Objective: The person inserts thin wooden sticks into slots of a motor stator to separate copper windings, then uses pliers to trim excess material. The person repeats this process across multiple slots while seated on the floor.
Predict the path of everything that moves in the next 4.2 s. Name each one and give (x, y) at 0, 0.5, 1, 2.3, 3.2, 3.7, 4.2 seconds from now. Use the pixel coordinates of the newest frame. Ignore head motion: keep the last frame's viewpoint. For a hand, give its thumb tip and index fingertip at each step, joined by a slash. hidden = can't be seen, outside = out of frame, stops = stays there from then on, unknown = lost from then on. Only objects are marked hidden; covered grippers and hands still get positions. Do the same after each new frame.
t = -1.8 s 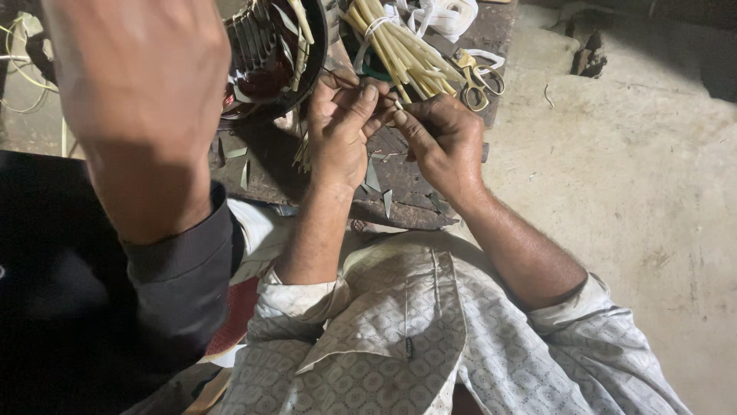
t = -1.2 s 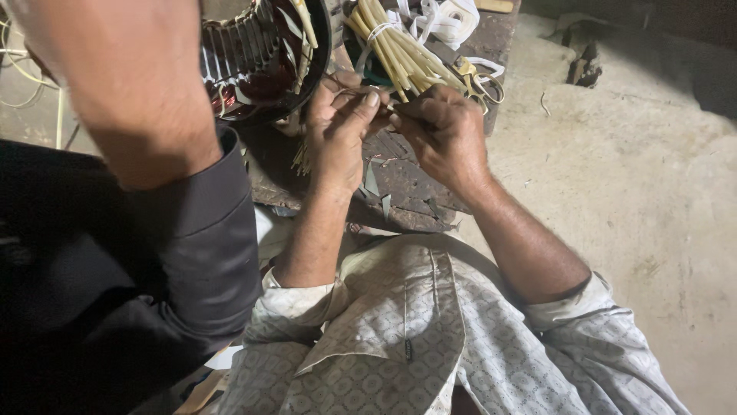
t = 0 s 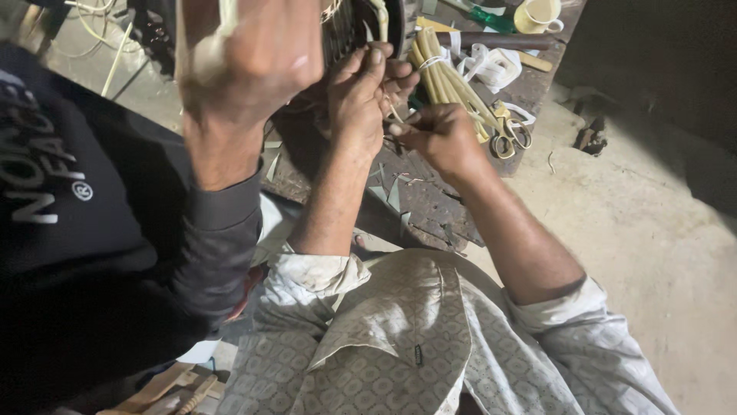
thin cream sleeve stick: (396, 115) (382, 87) hidden hidden hidden hidden hidden
left hand: (376, 52)/(389, 48) (353, 31)/(370, 26) (356, 40)/(376, 46) (349, 94)/(351, 104) (374, 104)/(387, 110) (387, 132)/(396, 136) (393, 144)/(401, 146)
right hand: (395, 133)/(402, 134) (381, 102)/(390, 112) (386, 89)/(392, 102) (370, 170)/(372, 173) (426, 161)/(426, 147) (435, 180)/(436, 178) (434, 187)/(433, 186)

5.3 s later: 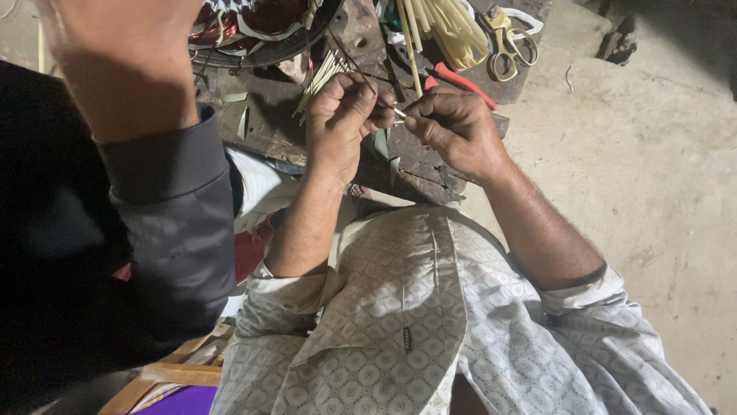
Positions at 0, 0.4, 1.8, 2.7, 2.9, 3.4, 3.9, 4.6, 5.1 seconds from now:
thin cream sleeve stick: (401, 113) (400, 116) (361, 58) (374, 75) (345, 46) outside hidden hidden hidden
left hand: (368, 86)/(370, 87) (365, 90)/(366, 90) (338, 22)/(344, 23) (338, 25)/(351, 20) outside outside outside/(373, 13) (339, 74)/(348, 74) (373, 44)/(382, 47)
right hand: (410, 123)/(410, 122) (409, 124)/(405, 119) (370, 66)/(377, 80) (404, 106)/(400, 122) (399, 93)/(392, 106) (391, 105)/(394, 110) (405, 99)/(403, 104) (386, 118)/(388, 113) (419, 105)/(420, 87)

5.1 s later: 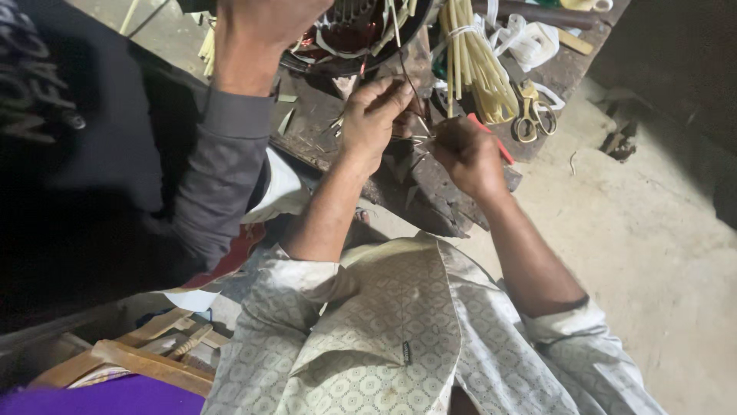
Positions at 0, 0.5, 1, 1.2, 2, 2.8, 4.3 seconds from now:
thin cream sleeve stick: (423, 126) (425, 158) (425, 178) (425, 178) (422, 177) (420, 169) hidden
left hand: (406, 86)/(413, 91) (389, 106)/(395, 105) (417, 144)/(422, 141) (417, 142)/(421, 140) (413, 142)/(415, 141) (415, 145)/(414, 140) (386, 60)/(369, 29)
right hand: (432, 149)/(437, 134) (431, 173)/(434, 176) (426, 191)/(428, 191) (427, 192)/(428, 191) (424, 191)/(425, 190) (422, 182)/(426, 184) (393, 121)/(381, 126)

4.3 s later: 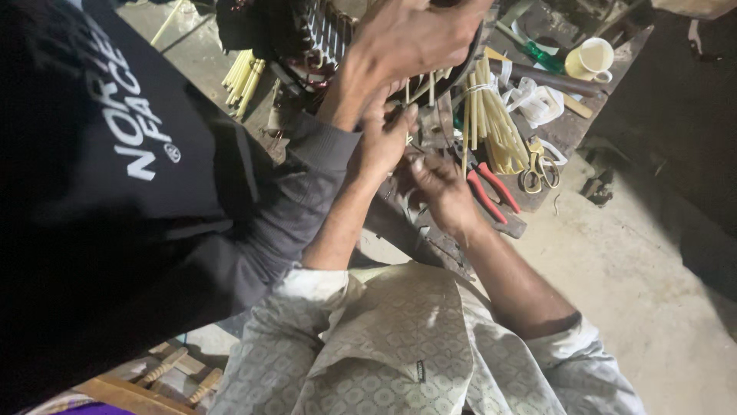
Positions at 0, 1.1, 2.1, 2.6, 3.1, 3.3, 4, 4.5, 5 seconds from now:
left hand: (414, 106)/(400, 78) (448, 126)/(440, 113) (407, 154)/(406, 163) (446, 122)/(451, 129) (468, 115)/(479, 110) (458, 111)/(468, 102) (374, 114)/(363, 103) (364, 115)/(359, 103) (358, 113)/(348, 108)
right hand: (416, 162)/(404, 164) (493, 158)/(486, 169) (532, 146)/(530, 147) (450, 102)/(468, 87) (507, 158)/(508, 157) (490, 187)/(493, 183) (494, 179)/(497, 165) (466, 206)/(466, 169) (473, 204)/(448, 194)

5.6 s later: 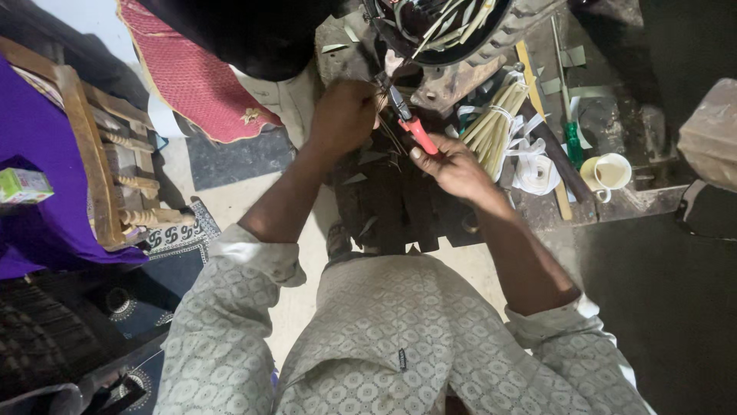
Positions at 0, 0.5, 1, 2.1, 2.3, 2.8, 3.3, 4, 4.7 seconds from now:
red-handled pliers: (410, 122) (405, 120) (427, 143) (438, 97) (426, 82) (425, 62) (441, 122) (430, 108) (432, 127)
left hand: (369, 100)/(374, 103) (379, 104)/(379, 106) (351, 96)/(355, 94) (393, 40)/(393, 37) (391, 38)/(388, 42) (396, 33)/(394, 27) (378, 81)/(371, 83) (401, 96)/(395, 90) (388, 115)/(383, 117)
right hand: (414, 155)/(416, 140) (408, 147)/(403, 135) (432, 178)/(425, 162) (436, 132)/(425, 123) (430, 119)/(420, 102) (419, 91)/(421, 112) (448, 155)/(437, 148) (444, 142)/(435, 133) (445, 158)/(435, 150)

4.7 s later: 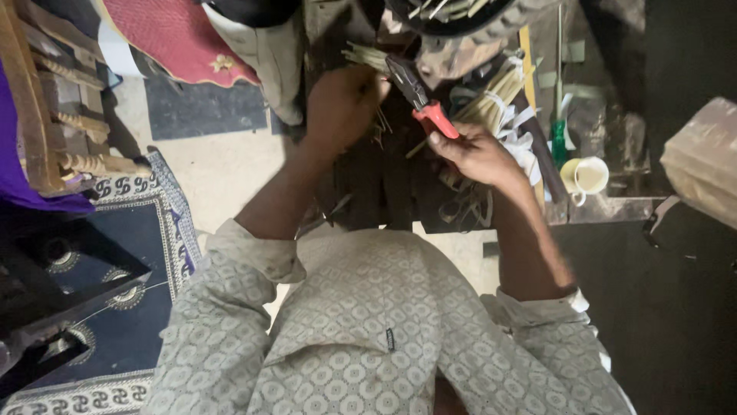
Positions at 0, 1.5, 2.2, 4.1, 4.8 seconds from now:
red-handled pliers: (426, 107) (445, 166) (444, 147) stops
copper wire offcuts: hidden hidden (421, 149) (412, 124) (418, 141)
left hand: (381, 87)/(375, 89) (413, 166)/(416, 146) (420, 159)/(421, 153) outside (500, 18)/(521, 12)
right hand: (434, 143)/(424, 132) (420, 191)/(454, 174) (418, 170)/(428, 161) (418, 172)/(424, 171) (482, 75)/(496, 88)

